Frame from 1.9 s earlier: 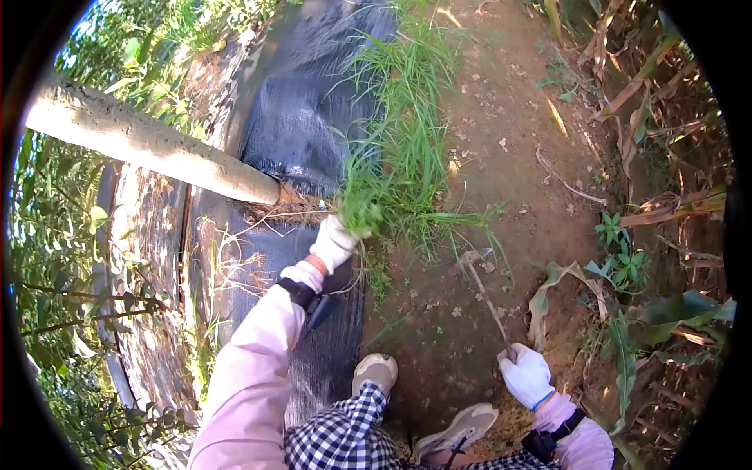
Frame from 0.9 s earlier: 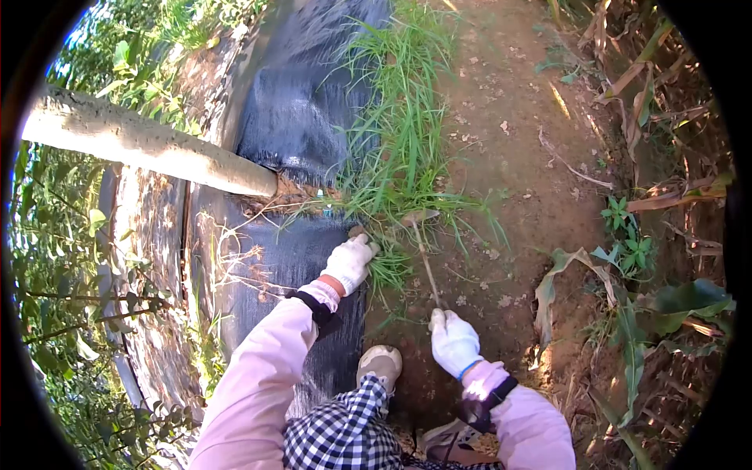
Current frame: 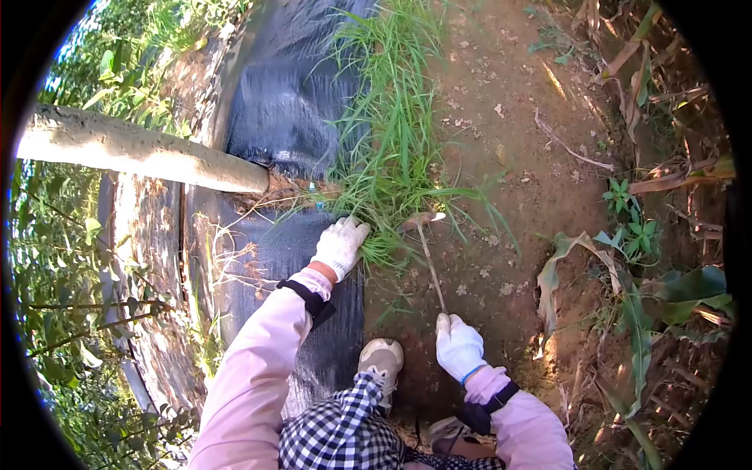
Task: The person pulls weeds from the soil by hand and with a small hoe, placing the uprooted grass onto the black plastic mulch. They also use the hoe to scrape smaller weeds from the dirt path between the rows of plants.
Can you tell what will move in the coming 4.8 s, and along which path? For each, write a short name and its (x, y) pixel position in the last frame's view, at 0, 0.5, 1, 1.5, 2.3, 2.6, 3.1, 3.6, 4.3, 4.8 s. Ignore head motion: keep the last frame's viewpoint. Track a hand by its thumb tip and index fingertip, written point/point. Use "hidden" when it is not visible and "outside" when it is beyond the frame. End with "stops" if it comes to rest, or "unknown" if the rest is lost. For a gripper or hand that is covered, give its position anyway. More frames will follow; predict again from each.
small hand hoe: (432, 269) (440, 273) (452, 274) (460, 269) (475, 265) (466, 270) (504, 268) (520, 272) stops
bunch of green grass: (378, 244) (357, 220) (369, 245) (395, 306) (442, 294) (409, 318) (443, 329) (442, 328) (307, 265) (200, 277)
left hand: (356, 240)/(364, 232) (348, 231)/(351, 218) (371, 256)/(369, 238) (377, 296)/(395, 281) (425, 287)/(435, 271) (390, 302)/(401, 298) (429, 314)/(441, 305) (428, 314)/(439, 305) (290, 259)/(297, 246) (327, 272)/(324, 256)
right hand: (443, 317)/(447, 328) (450, 323)/(454, 333) (458, 323)/(463, 332) (464, 316)/(468, 327) (477, 316)/(479, 326) (475, 320)/(476, 332) (508, 313)/(513, 322) (595, 311)/(597, 318) (472, 330)/(484, 309) (507, 325)/(524, 310)

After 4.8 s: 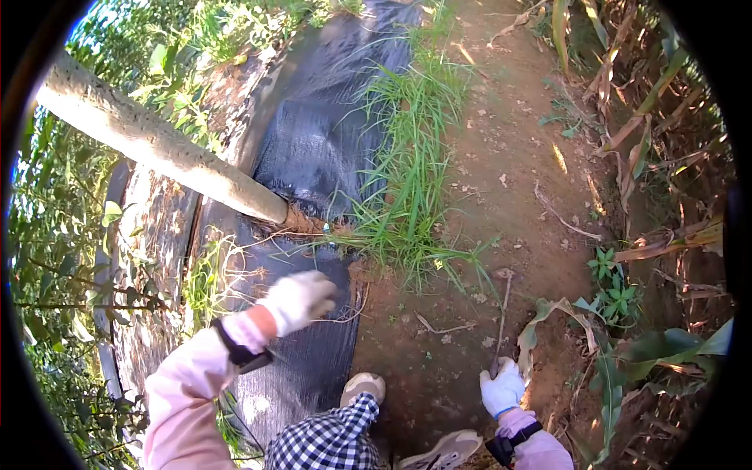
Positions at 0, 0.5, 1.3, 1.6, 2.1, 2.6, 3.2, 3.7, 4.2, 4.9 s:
small hand hoe: (502, 323) (494, 324) (460, 290) (471, 292) (482, 299) (468, 297) (459, 304) (457, 300) (464, 297) (478, 293)
bunch of grass with muddy roots: (414, 250) (383, 236) (417, 246) (405, 231) (398, 259) (337, 226) (372, 236) (318, 233) (305, 231) (192, 304)
left hand: (332, 306)/(331, 292) (407, 251)/(402, 248) (445, 243)/(441, 238) (433, 228)/(433, 219) (426, 277)/(415, 266) (371, 221)/(370, 208) (394, 231)/(397, 221) (375, 259)/(358, 241) (312, 242)/(310, 231) (372, 248)/(367, 237)
right hand: (485, 374)/(502, 363) (472, 367)/(467, 374) (464, 333)/(462, 346) (472, 337)/(466, 348) (475, 343)/(470, 354) (465, 345)/(464, 354) (458, 354)/(459, 361) (457, 351)/(457, 359) (462, 347)/(461, 355) (472, 344)/(468, 353)

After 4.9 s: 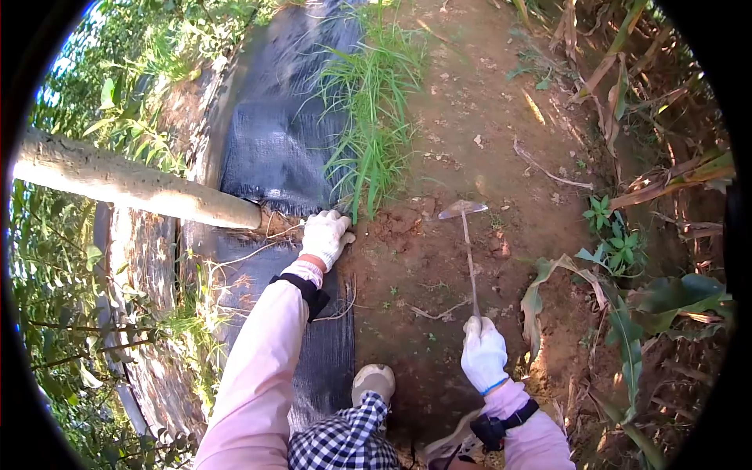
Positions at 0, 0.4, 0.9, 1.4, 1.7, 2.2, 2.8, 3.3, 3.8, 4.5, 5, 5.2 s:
small hand hoe: (471, 264) (476, 265) (480, 265) (489, 264) (488, 266) (476, 266) (480, 264) (479, 268) (499, 252) (487, 235) stops
tuft of long green grass: (371, 164) (371, 164) (371, 164) (371, 164) (371, 164) (371, 164) (371, 164) (371, 164) (371, 164) (371, 164) (381, 159) (388, 156)
left hand: (352, 236)/(345, 226) (362, 249)/(353, 242) (400, 282)/(398, 271) (433, 284)/(432, 272) (444, 281)/(450, 268) (376, 314)/(377, 303) (383, 290)/(381, 282) (399, 272)/(396, 263) (365, 204)/(367, 188) (387, 201)/(381, 192) (399, 195)/(393, 186) (395, 183)/(394, 179)
right hand: (473, 320)/(471, 329) (480, 318)/(479, 327) (481, 316)/(478, 326) (488, 318)/(484, 328) (488, 317)/(485, 325) (479, 317)/(479, 326) (481, 318)/(479, 327) (485, 320)/(482, 329) (533, 291)/(530, 291) (521, 263)/(523, 262) (516, 269)/(521, 270) (514, 268)/(521, 267)

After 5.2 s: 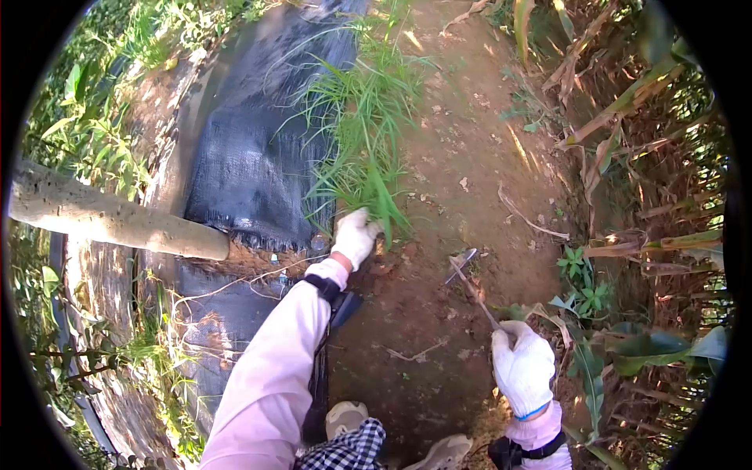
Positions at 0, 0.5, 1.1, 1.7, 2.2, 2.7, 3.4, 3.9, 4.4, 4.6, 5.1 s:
small hand hoe: (478, 301) (479, 302) (479, 301) (485, 307) (492, 306) (491, 308) (517, 297) (524, 273) (553, 253) (544, 239) (486, 129)
tuft of long green grass: (374, 194) (375, 211) (377, 203) (403, 209) (413, 195) (457, 239) (215, 341) hidden hidden hidden hidden
left hand: (376, 222)/(375, 217) (399, 244)/(393, 240) (363, 212)/(366, 207) (438, 228)/(439, 219) (432, 215)/(429, 212) (441, 236)/(441, 227) (198, 342)/(191, 321) (307, 309)/(303, 287) (392, 184)/(393, 165) (395, 177)/(390, 172) (413, 133)/(403, 132)
right hand: (504, 333)/(508, 329) (499, 334)/(505, 329) (499, 334)/(505, 329) (505, 336)/(506, 333) (512, 334)/(512, 332) (510, 347)/(511, 343) (541, 328)/(533, 324) (545, 304)/(536, 302) (577, 288)/(570, 289) (571, 274)/(566, 273) (512, 158)/(510, 162)

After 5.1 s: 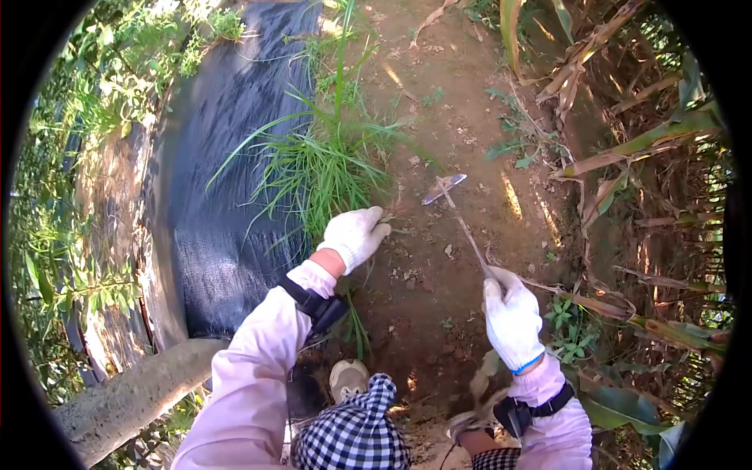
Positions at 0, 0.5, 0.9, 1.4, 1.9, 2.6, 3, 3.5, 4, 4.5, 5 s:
small hand hoe: (468, 235) (442, 250) (455, 253) (449, 234) (467, 234) (359, 228) (358, 248) (378, 265) (413, 249) (420, 252) (433, 251)
handful of small green weeds: hidden hidden hidden hidden hidden hidden (320, 212) (317, 216) (311, 193) (291, 214) (318, 271)
left hand: (386, 230)/(376, 223) (357, 270)/(340, 267) (372, 292)/(363, 288) (356, 253)/(357, 246) (315, 186)/(308, 179) (313, 196)/(306, 186) (315, 208)/(312, 194) (318, 207)/(311, 189) (308, 194)/(308, 174) (290, 211)/(285, 202) (317, 264)/(315, 262)
right hand: (492, 281)/(492, 274) (470, 278)/(469, 273) (484, 275)/(481, 272) (472, 267)/(469, 266) (490, 272)/(491, 268) (367, 260)/(375, 260) (366, 286)/(379, 284) (397, 311)/(407, 305) (420, 304)/(429, 302) (425, 307)/(434, 305) unknown

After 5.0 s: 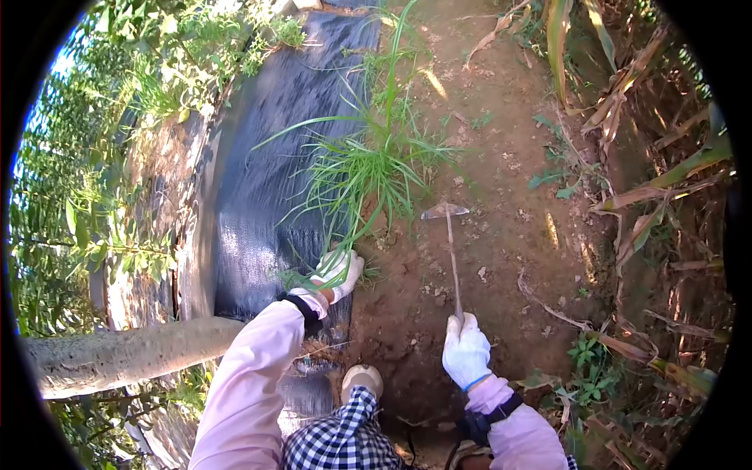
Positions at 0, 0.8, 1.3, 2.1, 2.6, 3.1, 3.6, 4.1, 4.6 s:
small hand hoe: (466, 269) (486, 270) (529, 276) (538, 269) (553, 259) (551, 261) (552, 264) (549, 261) (546, 256)
handful of small green weeds: (353, 275) (444, 220) (451, 173) (433, 150) (470, 174) (442, 269) (407, 245) (409, 169) (396, 175)
left hand: (353, 268)/(351, 267) (431, 213)/(433, 207) (449, 160)/(443, 162) (436, 153)/(425, 147) (468, 178)/(463, 170) (428, 257)/(435, 248) (413, 227)/(406, 217) (395, 164)/(392, 164) (378, 174)/(377, 176)

